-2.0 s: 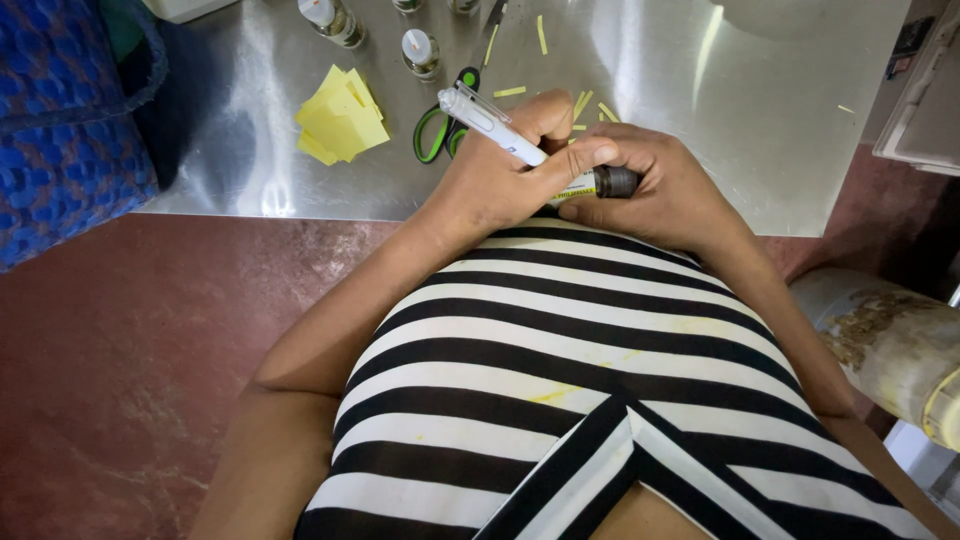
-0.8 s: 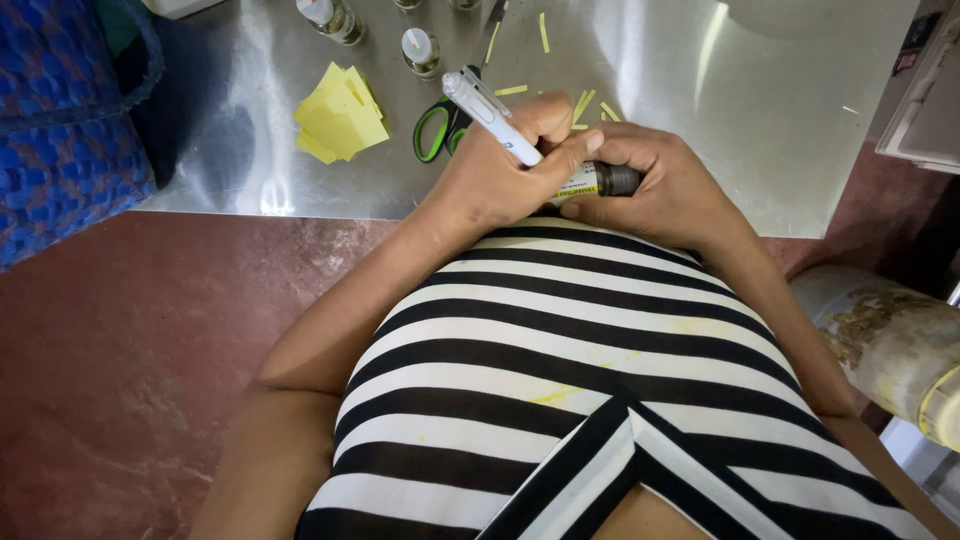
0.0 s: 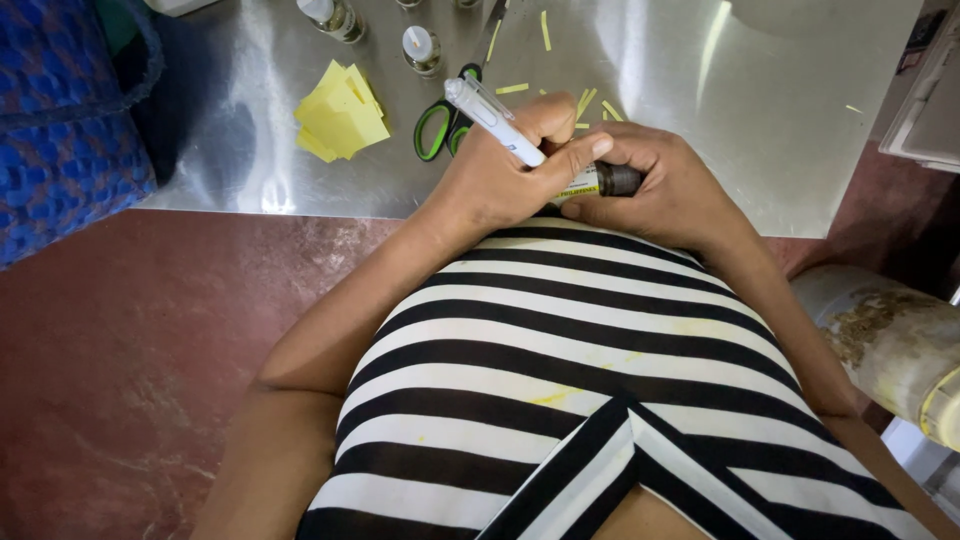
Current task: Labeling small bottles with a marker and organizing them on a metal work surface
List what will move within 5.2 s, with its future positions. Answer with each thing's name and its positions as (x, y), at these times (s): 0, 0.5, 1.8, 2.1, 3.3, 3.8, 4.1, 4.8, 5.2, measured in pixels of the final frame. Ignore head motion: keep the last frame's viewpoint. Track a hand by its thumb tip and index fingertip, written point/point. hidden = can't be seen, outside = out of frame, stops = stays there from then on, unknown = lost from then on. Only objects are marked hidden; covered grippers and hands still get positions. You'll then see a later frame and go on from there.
white marker pen: (497, 123) (497, 125) (499, 123) (497, 123) (399, 117) (287, 158) (265, 157) (284, 115) (296, 118)
small labeled bottle: (598, 180) (599, 180) (600, 179) (600, 178) (583, 118) outside outside outside outside
left hand: (601, 140)/(538, 157) (603, 146)/(539, 159) (610, 146)/(545, 155) (610, 143)/(545, 153) (506, 87)/(465, 127) (372, 103)/(353, 152) (340, 96)/(327, 143) (369, 59)/(346, 115) (391, 60)/(365, 108)
right hand: (565, 206)/(561, 172) (561, 206)/(565, 180) (561, 205)/(566, 179) (561, 203)/(563, 177) (574, 147)/(577, 94) outside unknown

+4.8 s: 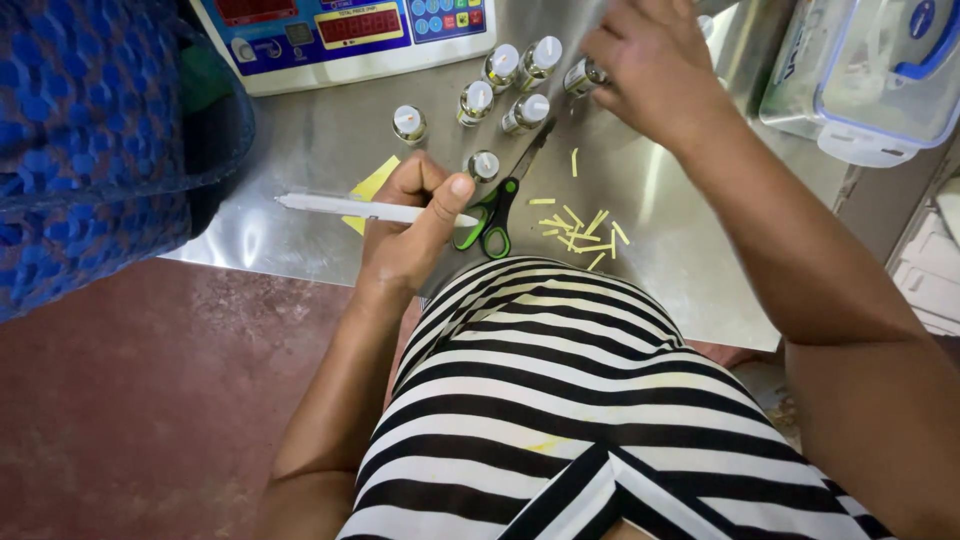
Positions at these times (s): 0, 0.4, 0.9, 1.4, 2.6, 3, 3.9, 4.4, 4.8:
white marker pen: (378, 210) (396, 217) (551, 227) (550, 238) (559, 246) (566, 249) stops
small labeled bottle: (585, 75) (641, 138) (628, 283) (620, 290) stops
left hand: (464, 179)/(428, 215) (488, 185)/(453, 215) (667, 255)/(610, 257) (642, 260)/(596, 273) (632, 267)/(596, 277) (645, 269)/(602, 280) (655, 267)/(607, 276) (659, 273)/(610, 279) (663, 275)/(610, 279)
right hand: (596, 97)/(593, 49) (640, 165)/(645, 115) (615, 306)/(636, 274) (614, 319)/(625, 277) (612, 320)/(623, 281) (613, 318)/(623, 277) (616, 316)/(630, 280) (617, 317)/(634, 284) (617, 316)/(637, 288)

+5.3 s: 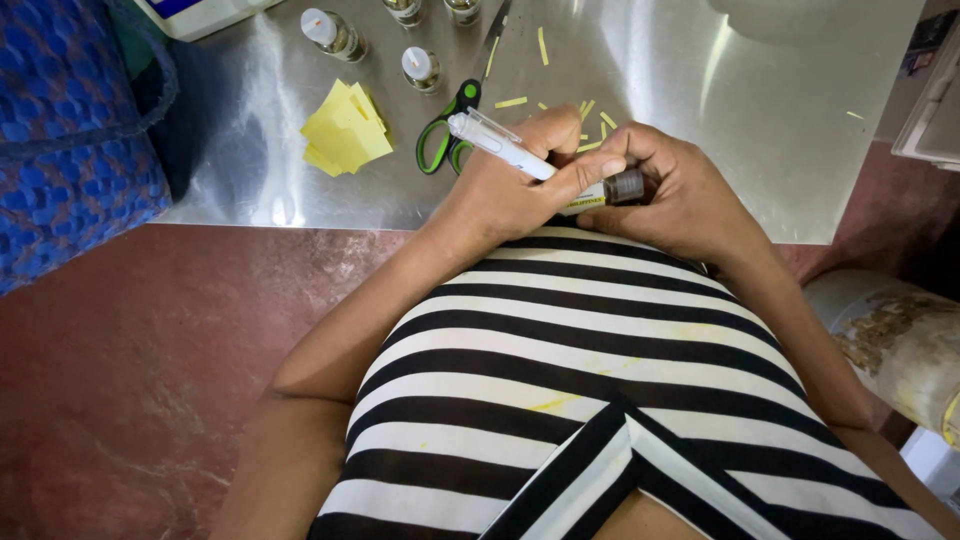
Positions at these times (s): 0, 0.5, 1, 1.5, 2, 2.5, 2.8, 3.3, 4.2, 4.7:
left hand: (617, 157)/(561, 172) (614, 159)/(550, 168) (614, 159)/(551, 168) (613, 157)/(548, 165) (595, 145)/(537, 166) (602, 148)/(539, 169) (609, 149)/(542, 169) (609, 152)/(545, 169) (614, 156)/(550, 168) (616, 162)/(552, 169)
right hand: (590, 220)/(609, 184) (579, 221)/(604, 189) (578, 219)/(600, 187) (580, 220)/(601, 185) (579, 221)/(592, 179) (578, 221)/(586, 181) (579, 221)/(591, 181) (579, 221)/(596, 182) (580, 220)/(602, 184) (582, 218)/(606, 185)

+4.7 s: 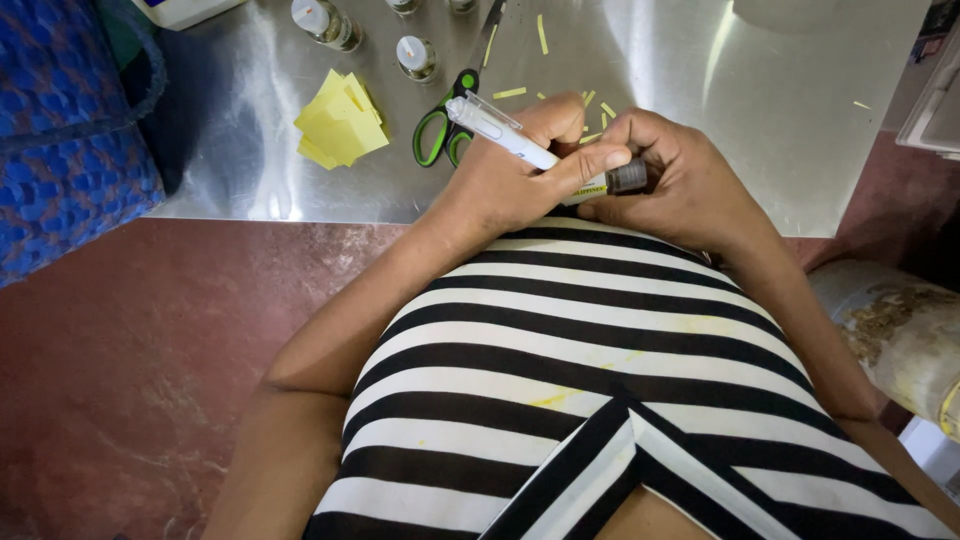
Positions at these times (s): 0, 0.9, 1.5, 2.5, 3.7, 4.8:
white marker pen: (502, 132) (354, 145) (336, 143) (307, 141) (475, 139) (492, 140)
small labeled bottle: (605, 180) (559, 16) outside outside hidden hidden
small labeled bottle: hidden hidden outside outside (599, 197) (599, 197)
left hand: (620, 154)/(554, 161) (444, 105)/(410, 150) (412, 96)/(385, 144) (398, 88)/(369, 142) (595, 162)/(524, 180) (591, 159)/(533, 177)
right hand: (584, 211)/(609, 178) (579, 45)/outside outside outside (576, 227)/(554, 190) (575, 227)/(556, 199)

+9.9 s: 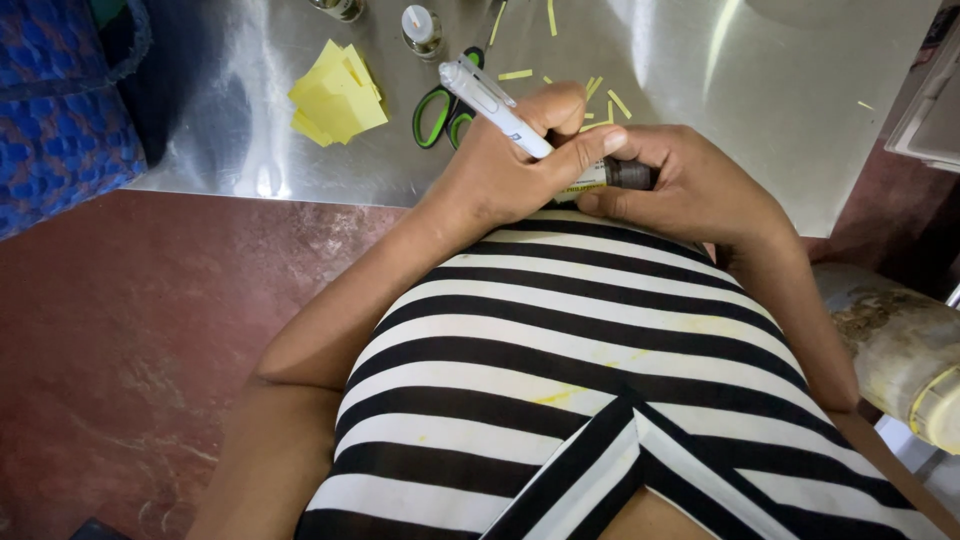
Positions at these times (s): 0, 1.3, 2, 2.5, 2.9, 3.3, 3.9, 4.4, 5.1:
white marker pen: (498, 110) (493, 104) (401, 124) (362, 134) (365, 121) (364, 112) (355, 117) (359, 100) (487, 116)
small labeled bottle: (606, 174) (604, 174) outside outside outside outside outside hidden hidden
small labeled bottle: hidden hidden hidden outside outside outside outside (636, 22) (611, 192)
left hand: (614, 136)/(545, 150) (618, 134)/(546, 149) (502, 97)/(449, 132) (454, 92)/(418, 134) (455, 79)/(421, 125) (456, 74)/(423, 119) (447, 73)/(413, 120) (477, 63)/(424, 110) (645, 150)/(568, 159)
right hand: (581, 201)/(561, 174) (579, 201)/(560, 175) outside outside outside outside outside (637, 55)/outside (601, 224)/(576, 159)

